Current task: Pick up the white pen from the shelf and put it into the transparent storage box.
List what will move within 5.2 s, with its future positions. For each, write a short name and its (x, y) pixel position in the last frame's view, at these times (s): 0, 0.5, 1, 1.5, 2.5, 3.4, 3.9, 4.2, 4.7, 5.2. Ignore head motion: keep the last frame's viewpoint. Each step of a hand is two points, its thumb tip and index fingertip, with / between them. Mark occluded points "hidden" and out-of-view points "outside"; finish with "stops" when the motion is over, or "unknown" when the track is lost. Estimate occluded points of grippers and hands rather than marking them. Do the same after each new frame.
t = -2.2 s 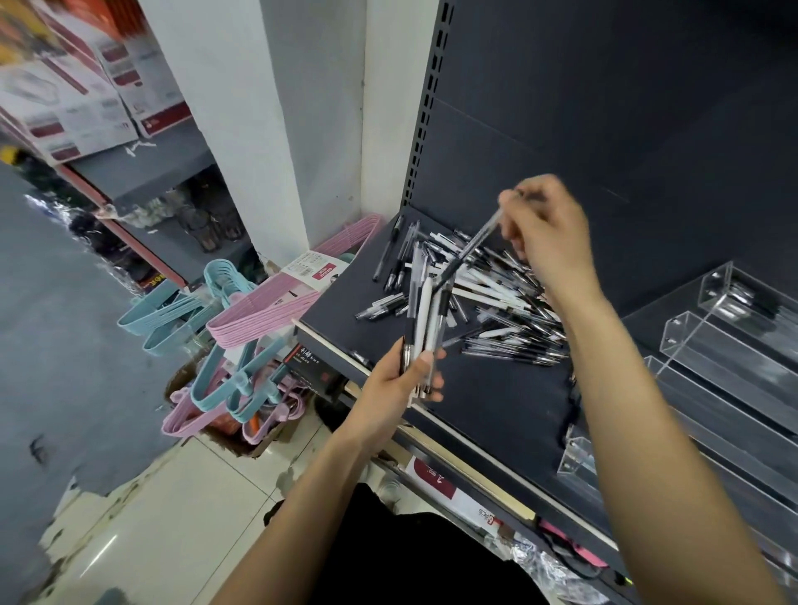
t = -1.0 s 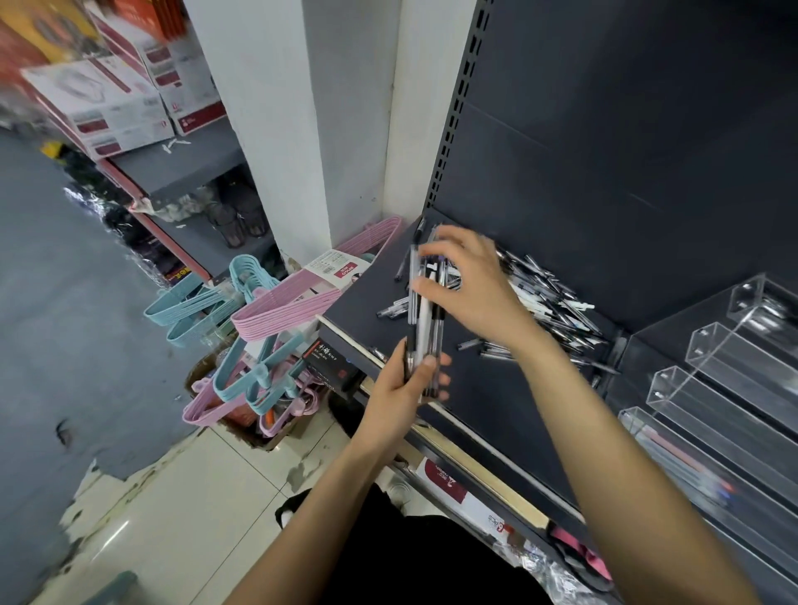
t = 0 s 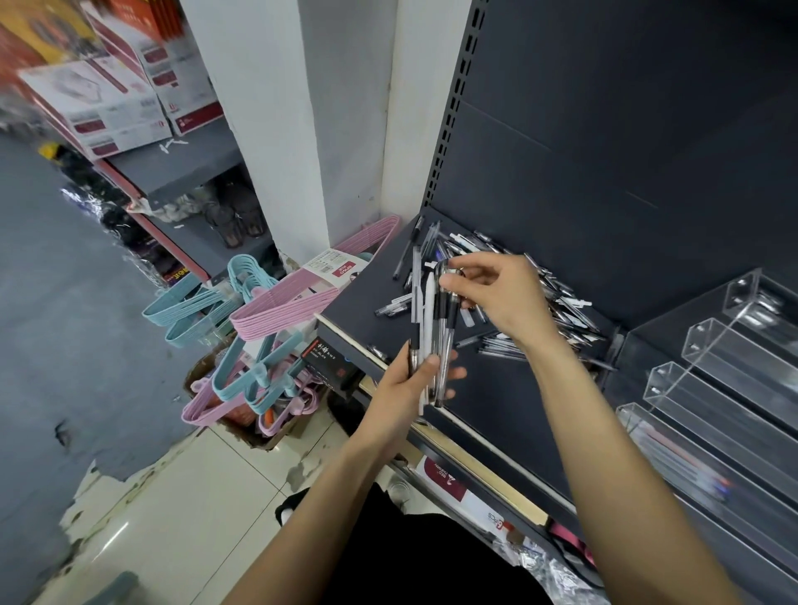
bunch of black and white pens: (433, 327) (430, 325) (390, 312) (421, 316) (741, 456) (706, 379) (708, 383) (725, 383) (698, 388) (704, 394)
black pen: hidden hidden hidden hidden hidden hidden hidden hidden (759, 381) outside
left hand: (434, 353)/(445, 340) (434, 356)/(442, 351) (411, 329)/(427, 323) (447, 335)/(460, 322) (783, 495)/outside (742, 391)/(729, 367) (745, 394)/(741, 372) (768, 406)/(767, 379) (737, 407)/(738, 380) (744, 407)/(747, 380)
right hand: (439, 278)/(444, 263) (410, 269)/(404, 254) (452, 312)/(451, 305) (468, 347)/(468, 335) (793, 516)/outside outside outside/(786, 393) (782, 431)/(773, 406) outside/(783, 381) outside

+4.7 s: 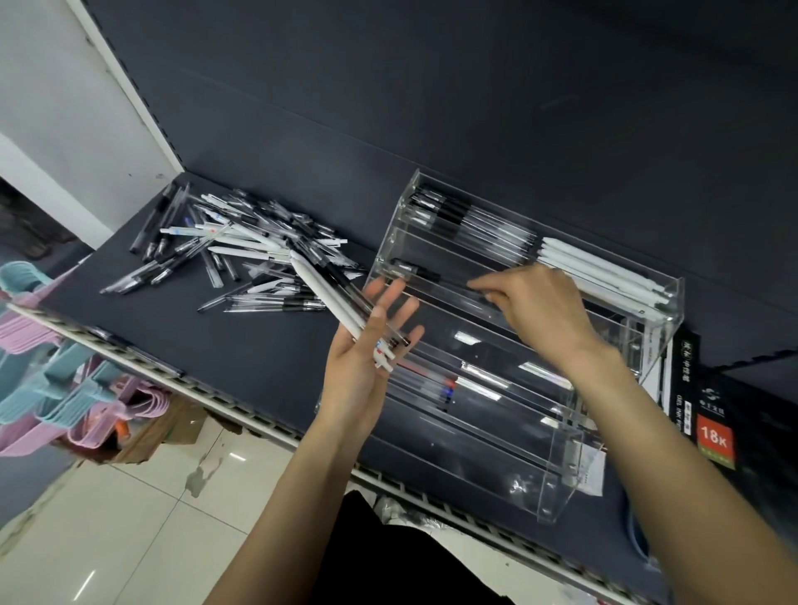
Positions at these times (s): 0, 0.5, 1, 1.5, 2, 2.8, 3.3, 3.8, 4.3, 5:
bunch of black and white pens: (343, 297) (352, 301) (346, 301) (351, 319) (374, 314) (369, 323) (523, 342) hidden hidden hidden
black pen: hidden hidden (447, 262) (434, 276) hidden hidden hidden hidden hidden hidden
white pen: hidden hidden hidden hidden hidden hidden hidden (479, 326) (509, 328) (515, 341)
left hand: (380, 307)/(388, 281) (385, 306)/(399, 279) (385, 316)/(394, 286) (369, 313)/(384, 283) (399, 311)/(413, 282) (386, 309)/(406, 294) (549, 349)/(575, 320) (477, 311)/(504, 319) (515, 327)/(527, 313) (520, 348)/(527, 327)
right hand: (488, 290)/(466, 276) (435, 293)/(425, 281) (492, 290)/(490, 281) (475, 279)/(470, 271) (470, 305)/(467, 290) (471, 290)/(470, 282) (528, 383)/(531, 377) (647, 297)/(644, 284) (637, 281)/(631, 278) (660, 274)/(645, 272)

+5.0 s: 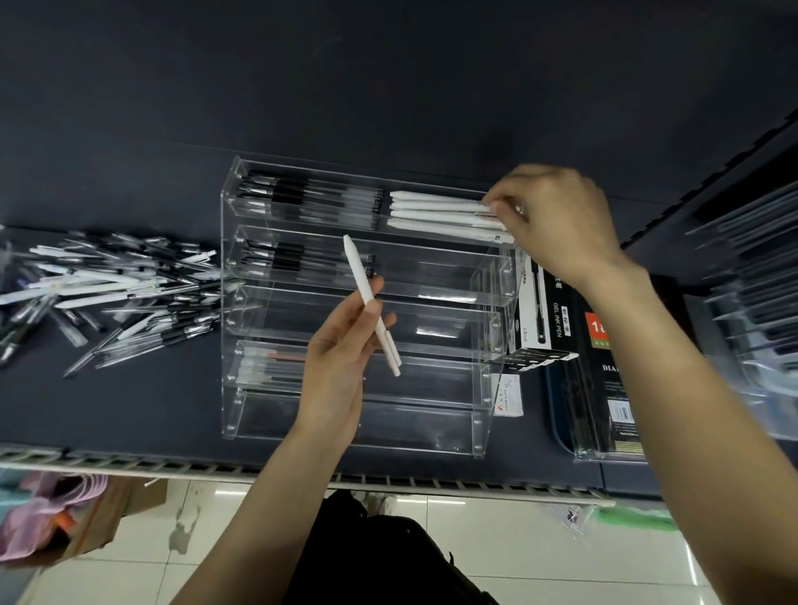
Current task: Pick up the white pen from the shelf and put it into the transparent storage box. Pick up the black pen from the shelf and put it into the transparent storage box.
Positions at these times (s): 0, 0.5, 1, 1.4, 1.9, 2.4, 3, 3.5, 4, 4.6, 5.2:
white pen: (372, 306) (462, 253) (438, 286) (443, 293) (424, 294) stops
bunch of black pens: hidden hidden hidden hidden hidden (116, 348) (130, 353) (140, 346) outside outside outside
left hand: (377, 311)/(384, 288) (425, 280)/(419, 257) (398, 290)/(403, 268) (395, 291)/(402, 284) (309, 311)/(323, 296) (40, 403)/(40, 376) (113, 371)/(113, 340) (65, 367)/(73, 364) outside outside outside
right hand: (494, 197)/(485, 199) (492, 267)/(488, 251) (480, 273)/(458, 279) (501, 288)/(455, 276) (434, 308)/(409, 276) (146, 390)/(122, 367) (166, 357)/(170, 321) (164, 350)/(163, 320) outside/(1, 325) outside outside

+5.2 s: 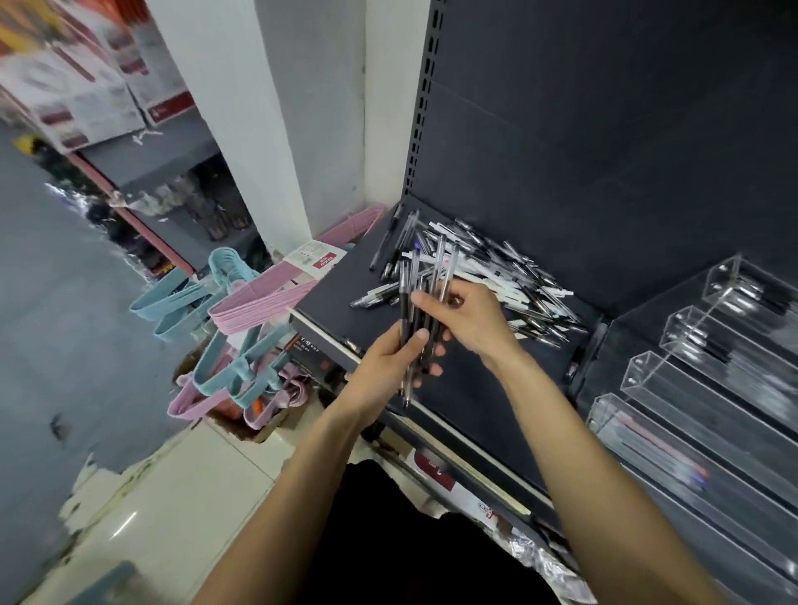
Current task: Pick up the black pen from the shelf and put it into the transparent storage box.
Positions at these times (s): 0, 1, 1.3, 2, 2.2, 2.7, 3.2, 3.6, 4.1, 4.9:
bunch of black pens: (423, 312) (431, 345) (433, 337) (449, 368) (442, 355) (415, 345) (466, 314) (563, 365) (682, 419) (690, 416)
black pen: hidden hidden hidden hidden hidden hidden hidden hidden (780, 406) (774, 371)
left hand: (427, 328)/(441, 334) (437, 336)/(451, 321) (443, 337)/(450, 322) (459, 374)/(470, 360) (450, 364)/(461, 354) (428, 347)/(432, 335) (485, 333)/(486, 310) (578, 389)/(598, 388) (676, 417)/(702, 418) (679, 413)/(701, 400)
right hand: (411, 294)/(421, 304) (494, 358)/(503, 358) (466, 384)/(482, 390) (430, 304)/(424, 300) (430, 276)/(432, 282) (483, 333)/(490, 330) (500, 369)/(505, 358) (590, 418)/(595, 413) outside outside

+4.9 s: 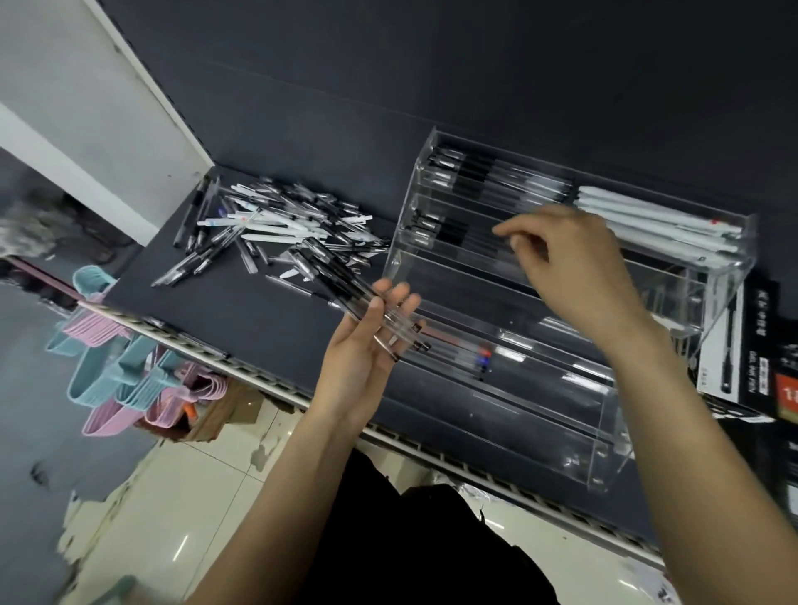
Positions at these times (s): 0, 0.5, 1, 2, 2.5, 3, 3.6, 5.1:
bunch of black pens: (355, 297) (375, 301) (360, 302) (389, 279) (382, 302) (389, 279) hidden hidden
black pen: hidden (440, 220) (460, 237) hidden hidden hidden hidden hidden
black pen: hidden hidden hidden hidden hidden hidden (358, 290) (477, 280)
left hand: (381, 299)/(399, 281) (399, 298)/(416, 273) (381, 299)/(395, 273) (425, 285)/(446, 270) (399, 295)/(416, 273) (412, 272)/(434, 240) (382, 289)/(405, 273) (391, 303)/(370, 258)
right hand: (510, 234)/(490, 229) (494, 250)/(491, 236) (514, 249)/(498, 243) (497, 243)/(491, 234) (499, 234)/(492, 228) (442, 310)/(441, 294) (524, 233)/(524, 233) (521, 312)/(513, 296)

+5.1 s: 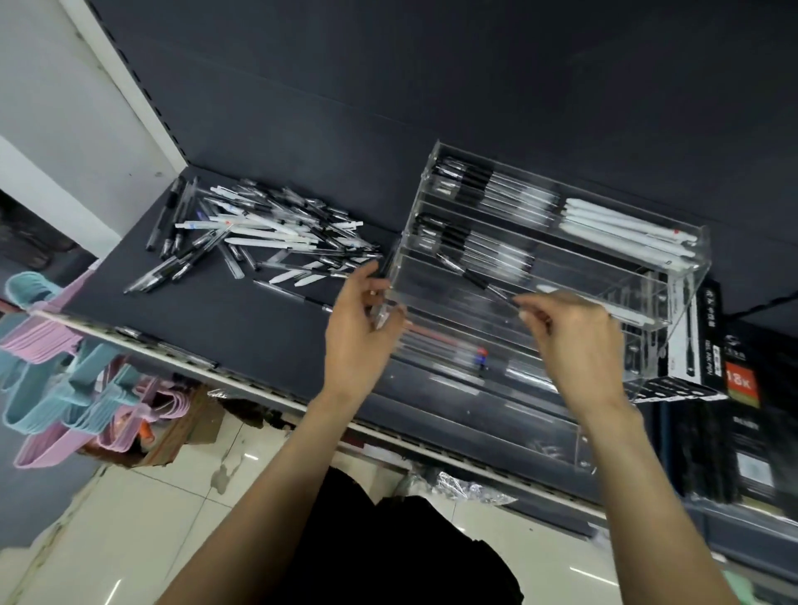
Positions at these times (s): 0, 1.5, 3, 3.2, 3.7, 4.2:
small bunch of black pens and a white pen: hidden (195, 260) (194, 316) (206, 319) (171, 286) (180, 283)
pair of black pens: hidden (276, 298) (248, 288) (243, 321) (210, 220) hidden
left hand: (400, 305)/(377, 262) (195, 273)/(184, 253) (207, 320)/(241, 308) (215, 320)/(253, 308) (185, 283)/(204, 260) (198, 279)/(218, 260)
right hand: (522, 311)/(513, 297) (287, 301)/(287, 292) (242, 240)/(246, 223) (226, 278)/(231, 254) (258, 238)/(268, 237) (214, 301)/(228, 304)

